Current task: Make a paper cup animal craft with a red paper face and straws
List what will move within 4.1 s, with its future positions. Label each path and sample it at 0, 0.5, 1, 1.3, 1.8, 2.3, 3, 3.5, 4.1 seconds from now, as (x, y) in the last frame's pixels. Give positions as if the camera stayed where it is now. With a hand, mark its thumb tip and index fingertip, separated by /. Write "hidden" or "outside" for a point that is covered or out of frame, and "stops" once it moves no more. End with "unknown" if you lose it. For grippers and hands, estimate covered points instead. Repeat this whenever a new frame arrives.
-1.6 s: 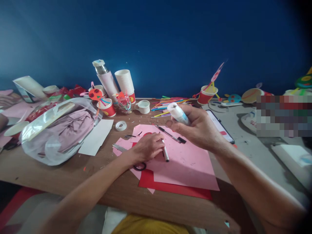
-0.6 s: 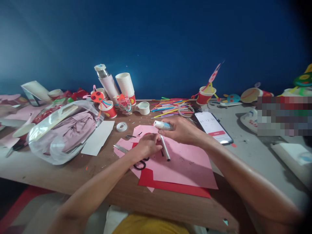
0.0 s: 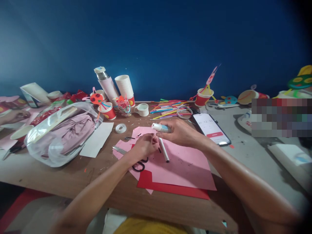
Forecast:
white glue stick: (160, 127) (156, 132) (155, 132) (156, 130) (156, 131) (156, 130) (153, 134) stops
pink paper ear with black stripe: (159, 150) (153, 144) (150, 143) (151, 140) (152, 140) (150, 138) (139, 128) stops
left hand: (156, 143)/(157, 145) (150, 139)/(151, 134) (150, 135)/(150, 130) (140, 127)/(139, 124) (152, 140)/(154, 145) (148, 136)/(149, 145) (139, 128)/(141, 138) (142, 129)/(143, 140) (143, 130)/(143, 142)
right hand: (158, 133)/(162, 134) (154, 140)/(153, 142) (153, 139)/(152, 141) (155, 137)/(154, 141) (156, 137)/(155, 140) (153, 135)/(154, 137) (150, 135)/(156, 135) stops

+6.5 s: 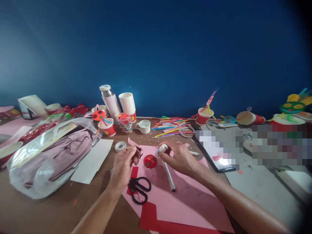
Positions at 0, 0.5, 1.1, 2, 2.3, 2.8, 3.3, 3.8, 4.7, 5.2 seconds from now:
white glue stick: (162, 149) (171, 139) (163, 145) (148, 166) (147, 166) (139, 160) (139, 161) (138, 163) (147, 145) (149, 145)
pink paper ear with black stripe: (136, 147) (137, 146) (132, 145) (142, 151) (144, 151) (136, 148) (135, 147) (138, 139) (144, 128) (147, 129)
left hand: (136, 147)/(139, 153) (139, 148)/(139, 156) (135, 145)/(138, 149) (145, 150)/(146, 159) (148, 154)/(146, 162) (140, 146)/(139, 153) (140, 145)/(137, 150) (141, 142)/(142, 144) (148, 130)/(147, 133) (150, 129)/(150, 136)
right hand: (164, 152)/(162, 153) (172, 141)/(171, 141) (162, 149)/(163, 150) (149, 171)/(150, 169) (147, 172)/(149, 165) (146, 175)/(147, 170) (148, 174)/(149, 170) (147, 174)/(146, 173) (154, 154)/(157, 151) (156, 153)/(155, 151)

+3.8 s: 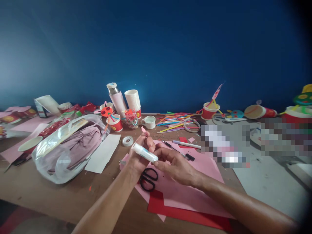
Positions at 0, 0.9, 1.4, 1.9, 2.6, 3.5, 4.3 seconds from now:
white glue stick: (145, 153) (153, 137) (155, 137) stops
pink paper ear with black stripe: (144, 131) (150, 121) stops
left hand: (148, 134)/(149, 136) (153, 123)/(153, 125) (156, 122)/(156, 128) (156, 121)/(157, 126) (156, 119)/(155, 128) (153, 120)/(154, 128) (152, 119)/(154, 129)
right hand: (154, 163)/(153, 162) (160, 144)/(162, 142) (162, 144)/(161, 143) (162, 143)/(165, 143) (163, 145)/(162, 140) stops

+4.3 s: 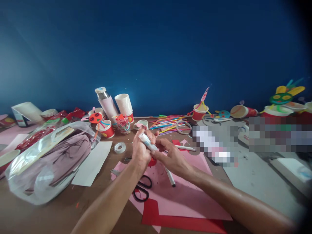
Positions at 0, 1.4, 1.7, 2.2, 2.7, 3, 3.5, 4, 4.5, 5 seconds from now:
white glue stick: (149, 142) (157, 134) (161, 134) stops
pink paper ear with black stripe: (143, 127) (126, 126) (120, 139) (137, 147) (151, 163) (153, 167) (156, 158) (154, 157) (152, 155) (154, 152)
left hand: (143, 125)/(145, 135) (132, 127)/(133, 131) (122, 142)/(125, 145) (138, 150)/(140, 159) (150, 169)/(150, 179) (152, 170)/(152, 181) (142, 165)/(143, 165) (138, 163)/(140, 160) (140, 165)/(142, 160) (142, 157)/(142, 152)
right hand: (154, 152)/(153, 148) (157, 142)/(155, 141) (162, 137)/(163, 135) (164, 137)/(163, 130) (155, 163)/(156, 172) (156, 169)/(157, 172) (159, 158)/(158, 161) (155, 158)/(156, 161) (154, 157)/(154, 162) (157, 154)/(156, 158)

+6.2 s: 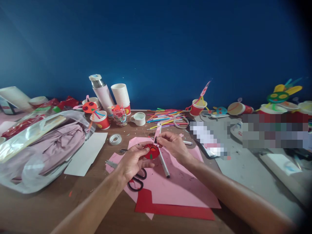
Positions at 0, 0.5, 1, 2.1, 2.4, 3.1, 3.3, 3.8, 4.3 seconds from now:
pink paper ear with black stripe: (157, 135) (157, 135) (157, 135) (155, 138) (156, 139) (156, 140) (152, 140) (153, 140) (156, 136)
right hand: (158, 139)/(157, 141) (158, 140)/(156, 143) (157, 141)/(156, 144) (155, 145)/(155, 147) (156, 145)/(156, 148) (155, 148)/(155, 152) (155, 144)/(153, 145) (154, 147)/(155, 151) (156, 144)/(157, 148)

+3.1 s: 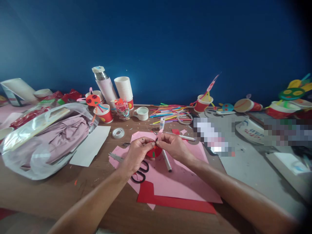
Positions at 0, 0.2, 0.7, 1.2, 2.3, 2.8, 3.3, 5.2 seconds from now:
round red paper face: (154, 151) (153, 149) (154, 149) (154, 145) (158, 141) (156, 145) (155, 146) (155, 142)
pink paper ear with black stripe: (159, 134) (156, 134) (156, 134) (159, 131) (164, 128) (161, 131) stops
left hand: (156, 142)/(155, 144) (154, 140)/(154, 141) (155, 141)/(155, 142) (157, 143)/(156, 142) (130, 132)/(132, 132) (134, 137)/(132, 145) (134, 143)/(134, 146) unknown
right hand: (158, 142)/(158, 146) (158, 138)/(156, 139) (157, 141)/(158, 145) (159, 138)/(160, 142) (162, 134)/(162, 139) (160, 137)/(162, 142) (159, 139)/(162, 144) (160, 136)/(161, 140)

